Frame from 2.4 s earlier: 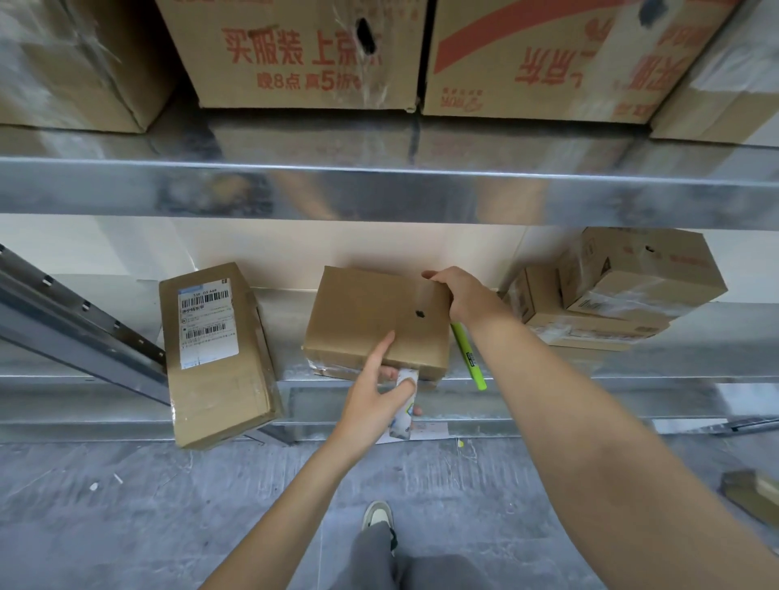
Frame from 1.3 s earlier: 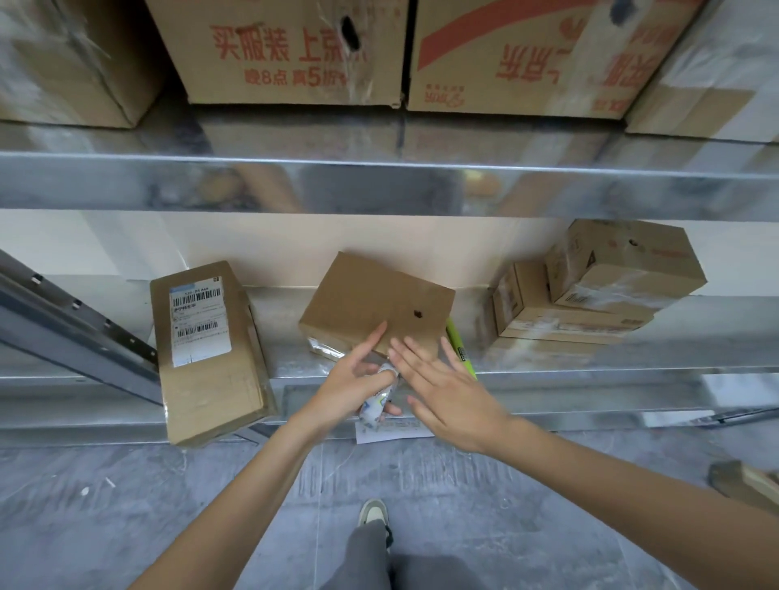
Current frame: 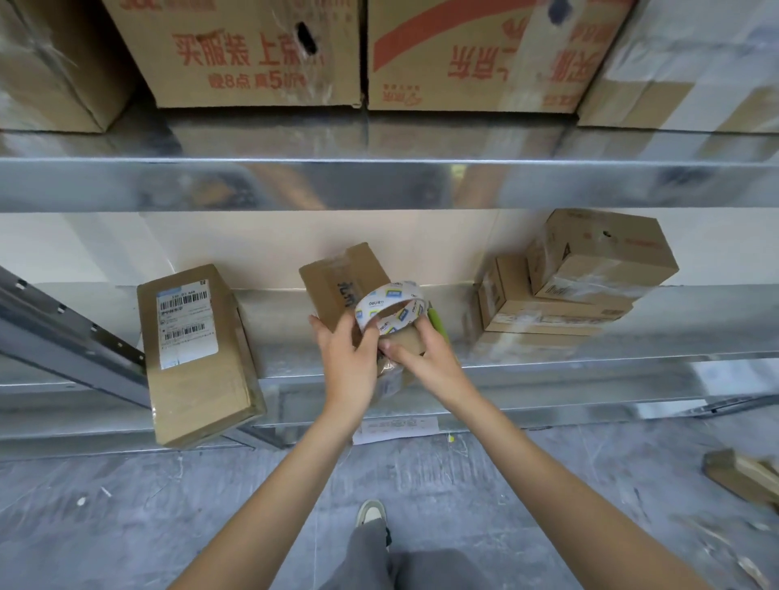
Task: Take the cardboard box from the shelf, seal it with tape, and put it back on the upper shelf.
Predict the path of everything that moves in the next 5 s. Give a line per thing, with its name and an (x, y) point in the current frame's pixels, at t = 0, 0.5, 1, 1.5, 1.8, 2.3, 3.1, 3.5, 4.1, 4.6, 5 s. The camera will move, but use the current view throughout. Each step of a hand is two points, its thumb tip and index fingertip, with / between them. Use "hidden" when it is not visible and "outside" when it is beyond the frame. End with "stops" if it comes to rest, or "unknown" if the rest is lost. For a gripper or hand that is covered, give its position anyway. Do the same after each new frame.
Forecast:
cardboard box with handwritten label: (358, 310) (363, 322) (364, 324) (363, 321) (366, 316) (340, 301) (366, 326) (365, 327) (363, 326) (372, 323) (366, 317)
roll of clear tape: (392, 309) (316, 335) (312, 361) (314, 359) (309, 358) (329, 313) (352, 334) (332, 324) (291, 347) (291, 340) (355, 311)
left hand: (370, 321)/(377, 315) (279, 345)/(295, 329) (270, 375)/(287, 353) (275, 372)/(291, 352) (279, 367)/(290, 344) (344, 320)/(320, 308) (323, 339)/(325, 334) (304, 329)/(310, 310) (249, 371)/(272, 335) (297, 345)/(256, 335) (336, 314)/(327, 317)
right hand: (384, 345)/(391, 316) (384, 345)/(397, 299) (383, 345)/(398, 298) (332, 380)/(368, 308) (317, 377)/(334, 317) (357, 344)/(392, 294) (390, 358)/(402, 319) (382, 355)/(390, 315) (338, 360)/(363, 314) (310, 376)/(358, 307) (371, 360)/(386, 312)

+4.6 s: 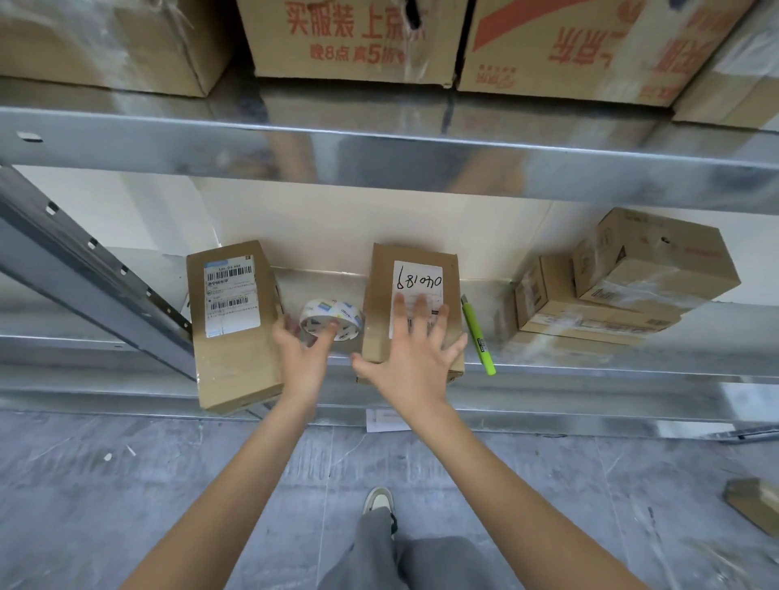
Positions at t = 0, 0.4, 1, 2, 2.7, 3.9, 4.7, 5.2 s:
cardboard box with handwritten label: (413, 311) (409, 305) (430, 311) (427, 308) (409, 298) (405, 315) stops
roll of clear tape: (330, 321) (398, 297) (441, 302) (355, 329) (393, 311) (415, 325) (389, 321) (380, 321)
left hand: (337, 326)/(296, 314) (381, 299)/(368, 302) (413, 302)/(410, 289) (317, 333)/(333, 320) (382, 312)/(385, 310) (442, 339)/(430, 269) (433, 323)/(398, 332) (418, 316)/(401, 323)
right hand: (348, 358)/(399, 295) (413, 347)/(429, 302) (456, 345)/(454, 307) (383, 333)/(412, 293) (415, 348)/(449, 296) (397, 358)/(422, 319) (395, 364)/(430, 305) (440, 327)/(466, 300)

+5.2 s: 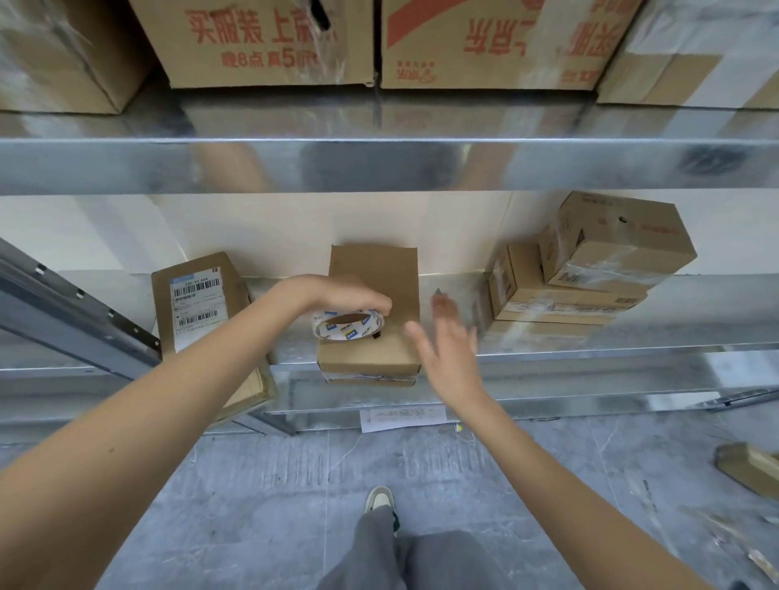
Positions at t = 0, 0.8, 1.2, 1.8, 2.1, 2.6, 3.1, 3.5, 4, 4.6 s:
roll of clear tape: (348, 322) (348, 318) (349, 318) (348, 317) (349, 317) (349, 315) (350, 315) (349, 315) (341, 316) (333, 314)
green utility knife: (449, 330) (445, 320) (414, 336) (408, 333) (405, 334) (410, 333) (406, 334) (399, 337) (461, 316) (443, 338)
left hand: (386, 314)/(369, 323) (387, 309)/(370, 317) (383, 308)/(372, 315) (384, 310)/(373, 316) (384, 307)/(375, 313) (382, 307)/(377, 315) (385, 309)/(373, 315) (386, 306)/(375, 314) (371, 296)/(370, 314) (358, 282)/(364, 305)
right hand: (409, 323)/(435, 294) (465, 332)/(462, 353) (432, 342)/(425, 358) (428, 341)/(418, 359) (424, 341)/(414, 352) (429, 341)/(423, 354) (428, 342)/(424, 356) (426, 347)/(420, 363) (484, 339)/(473, 333) (417, 333)/(430, 304)

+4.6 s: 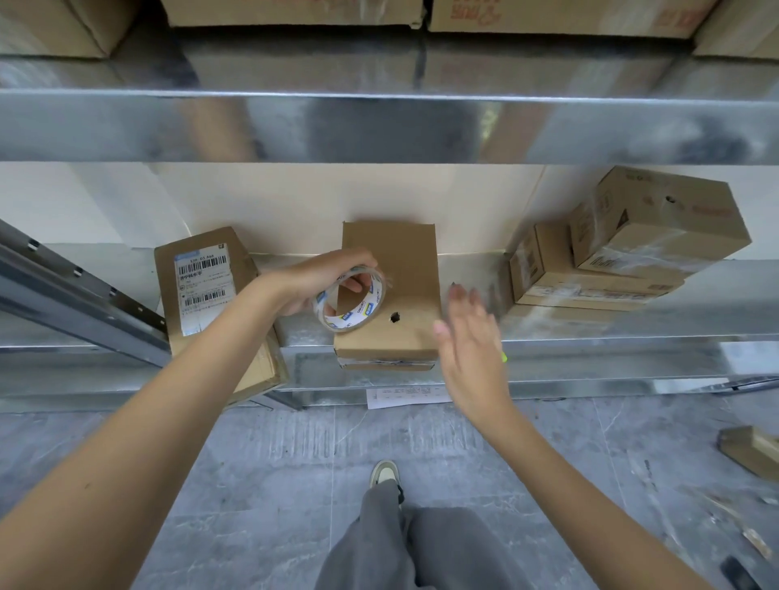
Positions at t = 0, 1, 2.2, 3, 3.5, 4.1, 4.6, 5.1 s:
cardboard box with handwritten label: (389, 293) (389, 293) (389, 293) (389, 293) (388, 293) (407, 304) (408, 297) (416, 296)
roll of clear tape: (349, 298) (393, 312) (426, 312) (420, 287) (284, 262) (293, 284) stops
left hand: (377, 264)/(381, 288) (405, 282)/(412, 281) (429, 312)/(440, 300) (417, 299)/(433, 280) (309, 262)/(314, 275) (309, 275)/(308, 282) (381, 288)/(380, 249) (383, 288)/(381, 249)
right hand: (439, 320)/(451, 289) (412, 271)/(407, 268) (446, 304)/(440, 305) (420, 293)/(407, 281) (343, 322)/(415, 279) (421, 360)/(412, 292) (447, 249)/(455, 219) (418, 356)/(440, 307)

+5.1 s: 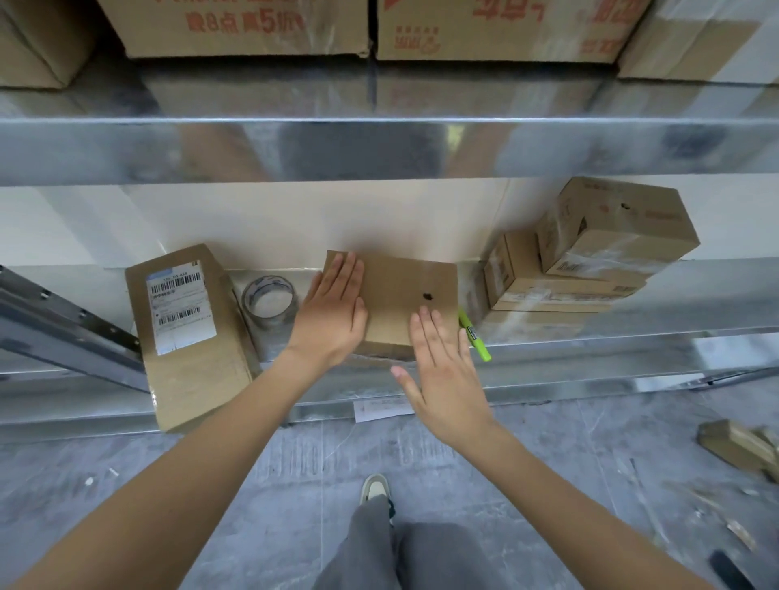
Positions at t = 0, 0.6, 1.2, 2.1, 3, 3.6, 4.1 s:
cardboard box with handwritten label: (392, 305) (370, 313) (369, 308) (370, 322) (369, 315) (360, 319) (368, 318)
left hand: (359, 299)/(356, 261) (312, 283)/(297, 278) (322, 272)/(322, 278) (312, 282)/(313, 298) (305, 268)/(311, 293) (327, 268)/(315, 291) (326, 269)/(313, 295)
right hand: (396, 365)/(416, 315) (425, 272)/(443, 292) (352, 324)/(393, 274) (407, 274)/(431, 282) (395, 349)/(431, 294) (376, 275)/(397, 242) (383, 354)/(410, 296)

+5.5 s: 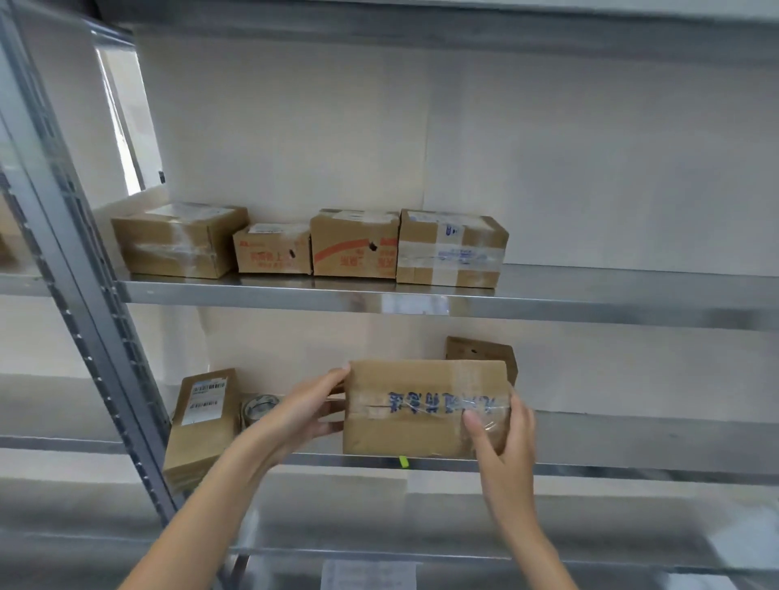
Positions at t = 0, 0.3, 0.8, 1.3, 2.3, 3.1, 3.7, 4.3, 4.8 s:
cardboard box with handwritten label: (426, 408) (452, 317) (481, 162) (467, 191) (466, 199) (466, 199) (466, 199) (466, 199) hidden
roll of clear tape: (259, 410) (259, 410) (259, 410) (259, 410) (259, 410) (259, 410) (259, 410) (262, 408) (264, 375)
small cardboard box with red print: (481, 355) (481, 355) (481, 355) (481, 355) (481, 355) (451, 360) (342, 411) (342, 412) (336, 404)
left hand: (351, 365)/(365, 376) (359, 262)/(378, 267) (416, 104)/(428, 110) (426, 179)/(414, 166) (429, 347)/(420, 334) (413, 344)/(422, 351) (304, 413)/(311, 413) (268, 423)/(277, 411) (272, 381)/(285, 379)
right hand: (466, 412)/(495, 383) (518, 333)/(554, 293) (530, 157)/(570, 135) (509, 201)/(534, 182) (530, 348)/(534, 351) (474, 363)/(479, 356) (355, 410)/(372, 407) (355, 413)/(376, 411) (346, 392)/(366, 380)

